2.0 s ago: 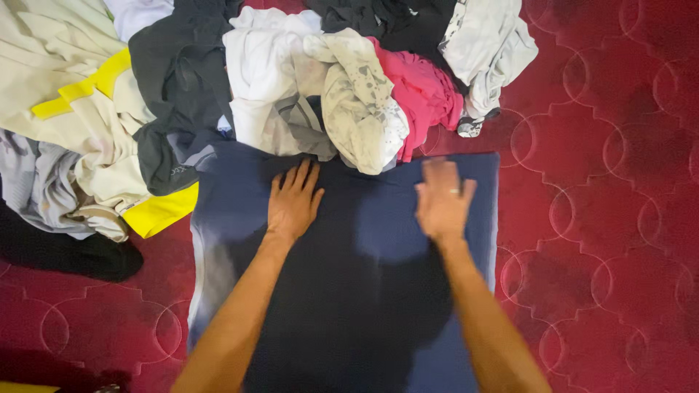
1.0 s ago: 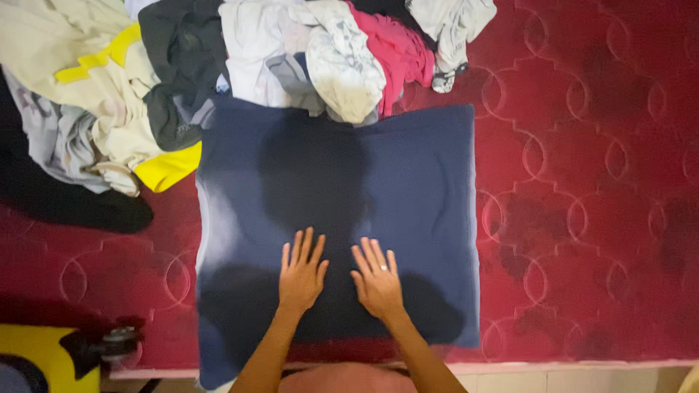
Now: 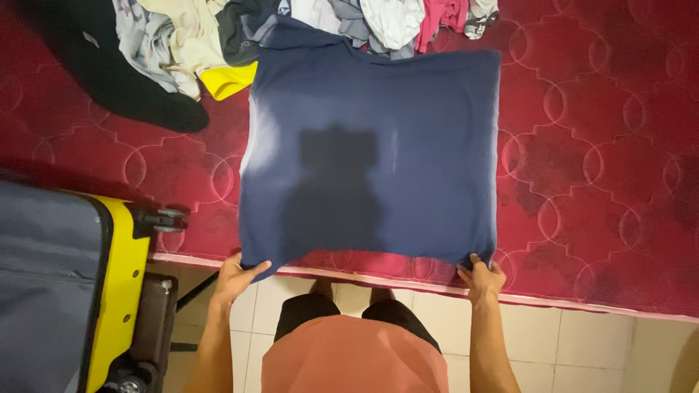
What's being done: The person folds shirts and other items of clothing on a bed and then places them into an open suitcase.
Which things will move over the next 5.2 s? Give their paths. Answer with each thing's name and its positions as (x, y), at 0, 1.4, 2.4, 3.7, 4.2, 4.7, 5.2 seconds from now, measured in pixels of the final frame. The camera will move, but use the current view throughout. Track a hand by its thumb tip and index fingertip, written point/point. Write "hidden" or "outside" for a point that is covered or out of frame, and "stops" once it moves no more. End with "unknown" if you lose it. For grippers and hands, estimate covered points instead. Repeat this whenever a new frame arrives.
navy blue T-shirt: (371, 158) (375, 144) (377, 148) (378, 153) (373, 154) (366, 141) (379, 131)
left hand: (267, 262)/(264, 253) (250, 152)/(257, 147) (261, 202)/(260, 203) (250, 211)/(251, 217) (253, 170)/(229, 152) (247, 151)/(241, 143) (262, 172)/(258, 176)
right hand: (473, 256)/(476, 259) (498, 183)/(496, 187) (482, 217)/(494, 221) (500, 233)/(511, 222) (407, 215)/(406, 202) (326, 184)/(321, 179) (306, 159)/(304, 157)

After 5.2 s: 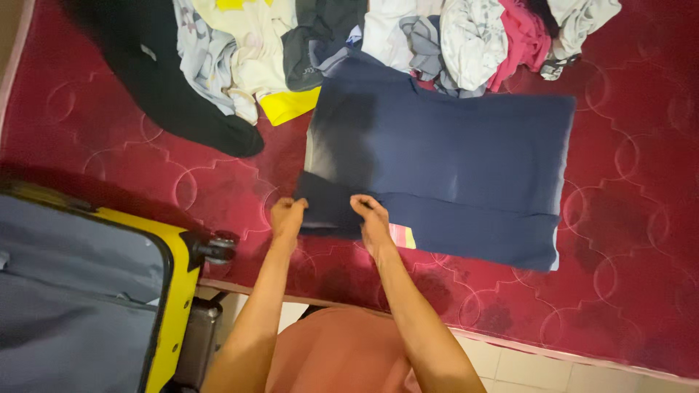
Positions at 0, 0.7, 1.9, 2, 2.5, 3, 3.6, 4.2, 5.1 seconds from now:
navy blue T-shirt: (435, 169) (424, 171) (426, 193) (425, 193) (415, 220) (414, 238) (411, 203) (416, 195) (413, 252)
left hand: (306, 201)/(300, 203) (308, 191)/(294, 186) (286, 243)/(285, 244) (286, 240)/(282, 241) (274, 266)/(261, 264) (384, 233)/(385, 210) (382, 117)/(396, 85) (364, 110)/(379, 86) (306, 239)/(312, 216)
right hand: (357, 199)/(354, 195) (348, 225)/(353, 199) (534, 281)/(539, 284) (538, 280)/(551, 284) (527, 320)/(545, 317) (446, 251)/(450, 229) (538, 151)/(554, 129) (561, 155)/(566, 147) (568, 253)/(559, 246)

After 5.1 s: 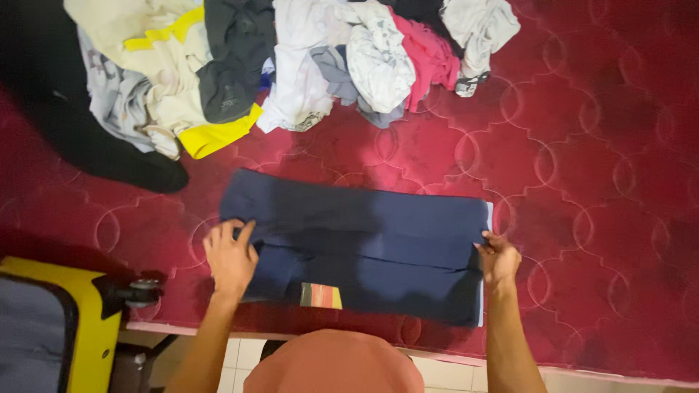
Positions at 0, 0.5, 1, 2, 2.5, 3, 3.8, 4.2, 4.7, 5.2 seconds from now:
left hand: (249, 246)/(252, 223) (243, 210)/(228, 200) (252, 199)/(233, 203) (263, 222)/(264, 214) (261, 244)/(238, 227) (255, 280)/(246, 229) (260, 274)/(251, 260) (255, 276)/(254, 266) (260, 282)/(262, 274) (230, 289)/(224, 258)
right hand: (494, 235)/(487, 231) (485, 224)/(501, 224) (471, 220)/(487, 221) (480, 235)/(497, 225) (476, 246)/(508, 229) (343, 245)/(350, 238) (267, 257)/(268, 254) (270, 271)/(278, 252) (277, 269)/(279, 252) (304, 280)/(296, 268)

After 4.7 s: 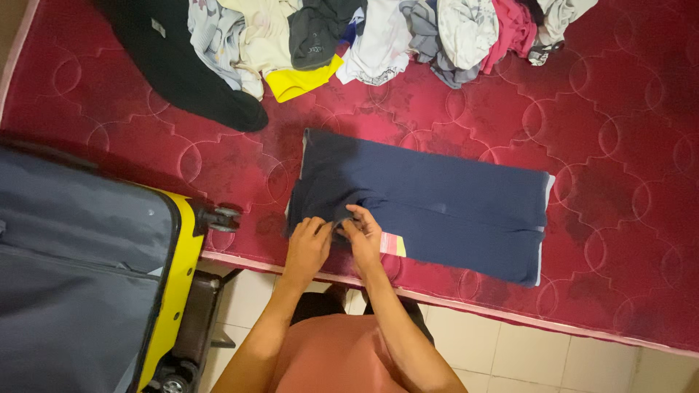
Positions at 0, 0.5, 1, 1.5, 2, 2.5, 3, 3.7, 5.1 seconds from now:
navy blue T-shirt: (419, 207) (420, 199) (414, 206) (413, 210) (419, 205) (406, 203) (409, 218) (442, 225) (385, 203)
left hand: (329, 232)/(332, 225) (298, 236)/(296, 205) (299, 248)/(302, 238) (310, 192)/(314, 194) (309, 172)/(301, 167) (347, 198)/(347, 175) (372, 222)/(363, 192) (401, 236)/(397, 210) (357, 229)/(350, 231)
right hand: (344, 223)/(346, 207) (368, 236)/(362, 224) (354, 247)/(353, 239) (350, 197)/(353, 196) (370, 176)/(377, 169) (425, 208)/(434, 187) (551, 233)/(549, 250) (597, 233)/(591, 251) (366, 183)/(366, 179)

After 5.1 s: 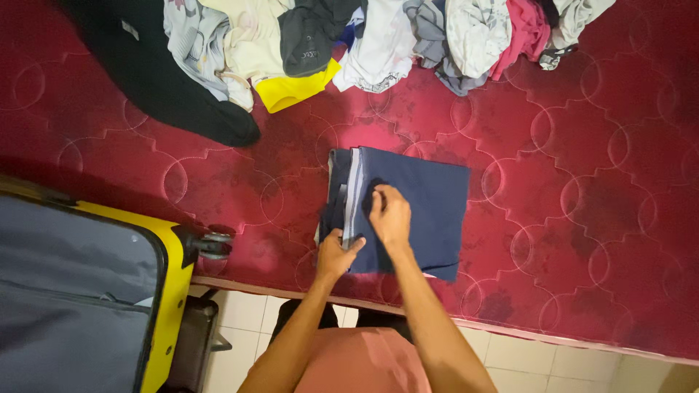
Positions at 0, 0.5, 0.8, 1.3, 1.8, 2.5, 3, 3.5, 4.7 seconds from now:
navy blue T-shirt: (395, 213) (383, 202) (378, 200) (383, 201) (384, 199) (388, 205) (387, 205) (390, 212) (377, 213)
left hand: (363, 240)/(354, 240) (354, 246)/(337, 235) (349, 245)/(338, 244) (344, 251)/(331, 253) (334, 246)/(326, 252) (342, 242)/(336, 248) (336, 242)/(328, 250) (337, 220)/(322, 214) (346, 161)/(336, 155)
right hand: (377, 193)/(377, 187) (349, 154)/(362, 152) (350, 148)/(357, 146) (360, 157)/(360, 141) (354, 143)/(356, 128) (444, 261)/(441, 269) (448, 264)/(446, 264) (441, 260)/(446, 256) (442, 212)/(449, 204)

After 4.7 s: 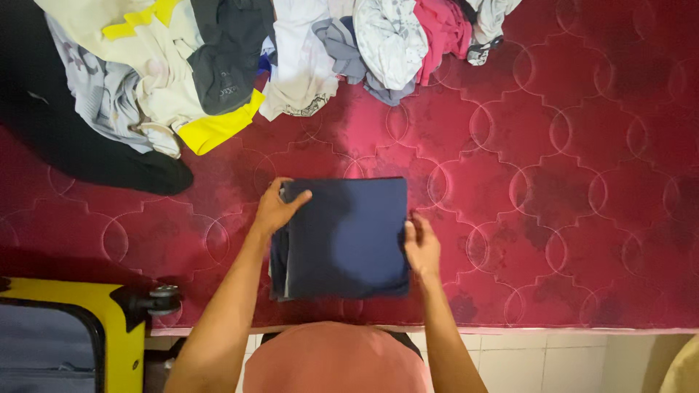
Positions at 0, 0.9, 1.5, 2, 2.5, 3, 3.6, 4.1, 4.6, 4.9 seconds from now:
navy blue T-shirt: (341, 238) (349, 235) (351, 239) (354, 250) (354, 248) (353, 247) (319, 234) (308, 225) stops
left hand: (304, 189)/(294, 184) (359, 267)/(355, 239) (332, 273)/(321, 247) (386, 284)/(377, 254) (386, 263)/(375, 234) (337, 240)/(327, 218) (305, 227)/(304, 225) (280, 222)/(274, 218) (302, 241)/(289, 219) (311, 276)/(300, 242)
right hand: (408, 226)/(414, 216) (404, 267)/(412, 259) (404, 270)/(407, 273) (424, 290)/(427, 286) (410, 256)/(412, 238) (386, 268)/(394, 229) (296, 280)/(299, 249) (299, 226)/(306, 200) (311, 208)/(335, 181) (314, 244)/(348, 211)

